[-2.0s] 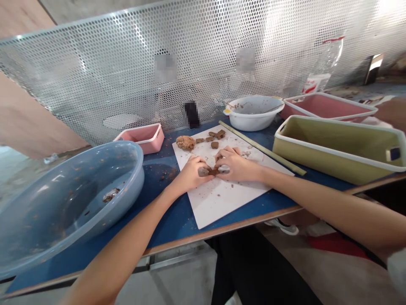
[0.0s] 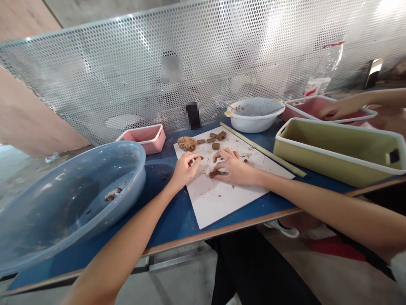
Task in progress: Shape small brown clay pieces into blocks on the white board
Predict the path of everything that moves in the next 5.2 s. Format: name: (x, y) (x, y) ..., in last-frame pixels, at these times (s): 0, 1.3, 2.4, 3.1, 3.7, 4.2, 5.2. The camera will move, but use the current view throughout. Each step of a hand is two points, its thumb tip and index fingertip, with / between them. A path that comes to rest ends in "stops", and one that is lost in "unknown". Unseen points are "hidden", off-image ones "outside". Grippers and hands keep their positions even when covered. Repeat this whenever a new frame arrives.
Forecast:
left hand: (201, 158)/(203, 160) (199, 158)/(204, 160) (197, 159)/(202, 159) (198, 158)/(202, 158) (198, 159)/(202, 159) (198, 159)/(203, 159) (215, 179)/(213, 172)
right hand: (213, 177)/(215, 177) (222, 178)/(213, 178) (224, 177)/(215, 178) (222, 181)/(214, 179) (223, 180)/(214, 179) (222, 179)/(215, 179) (216, 176)/(217, 173)

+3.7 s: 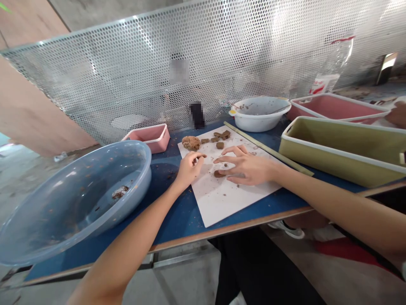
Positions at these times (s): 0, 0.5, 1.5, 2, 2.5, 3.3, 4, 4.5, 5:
left hand: (202, 158)/(206, 158) (202, 158)/(207, 158) (219, 178)/(217, 171) (218, 177)/(219, 174) (219, 178)/(218, 174) (199, 154)/(203, 153) (201, 156)/(205, 156) stops
right hand: (227, 178)/(218, 178) (226, 178)/(219, 178) (220, 175)/(221, 172) (221, 175)/(221, 175) (220, 175)/(223, 175) (227, 178)/(216, 179) (225, 174)/(219, 176) (224, 177)/(215, 177) (220, 171)/(223, 171)

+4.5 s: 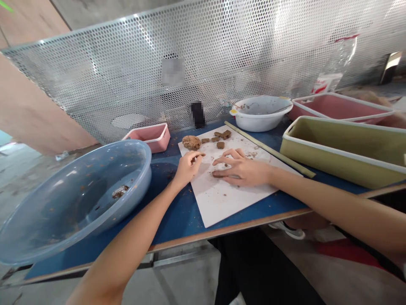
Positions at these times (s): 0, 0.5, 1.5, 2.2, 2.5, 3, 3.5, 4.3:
right hand: (224, 177)/(215, 178) (220, 171)/(223, 171) (218, 175)/(215, 169) (214, 173)/(214, 171) (214, 173)/(214, 174) (213, 173)/(213, 172) (216, 172)/(215, 166) (220, 172)/(223, 172)

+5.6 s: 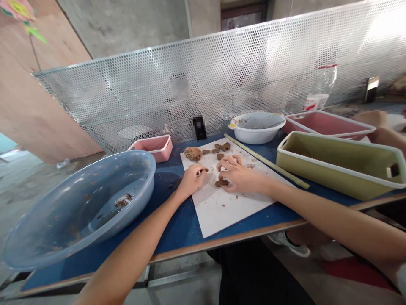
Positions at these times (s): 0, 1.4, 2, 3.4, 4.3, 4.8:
small brown clay piece: (221, 183) (214, 175) stops
right hand: (221, 184)/(224, 184) (216, 182)/(209, 178) stops

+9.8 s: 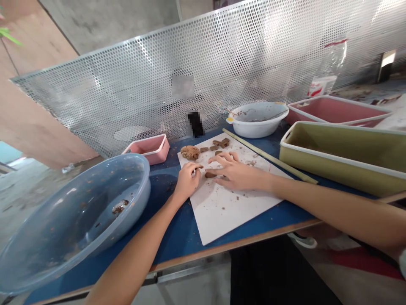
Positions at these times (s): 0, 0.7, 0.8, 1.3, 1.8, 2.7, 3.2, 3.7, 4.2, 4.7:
right hand: (214, 180)/(203, 173) (214, 181)/(205, 176) (215, 179)/(208, 177) (217, 181)/(208, 178) (217, 183)/(209, 180) (214, 180)/(209, 178) (213, 180)/(205, 174) (214, 176)/(212, 177) stops

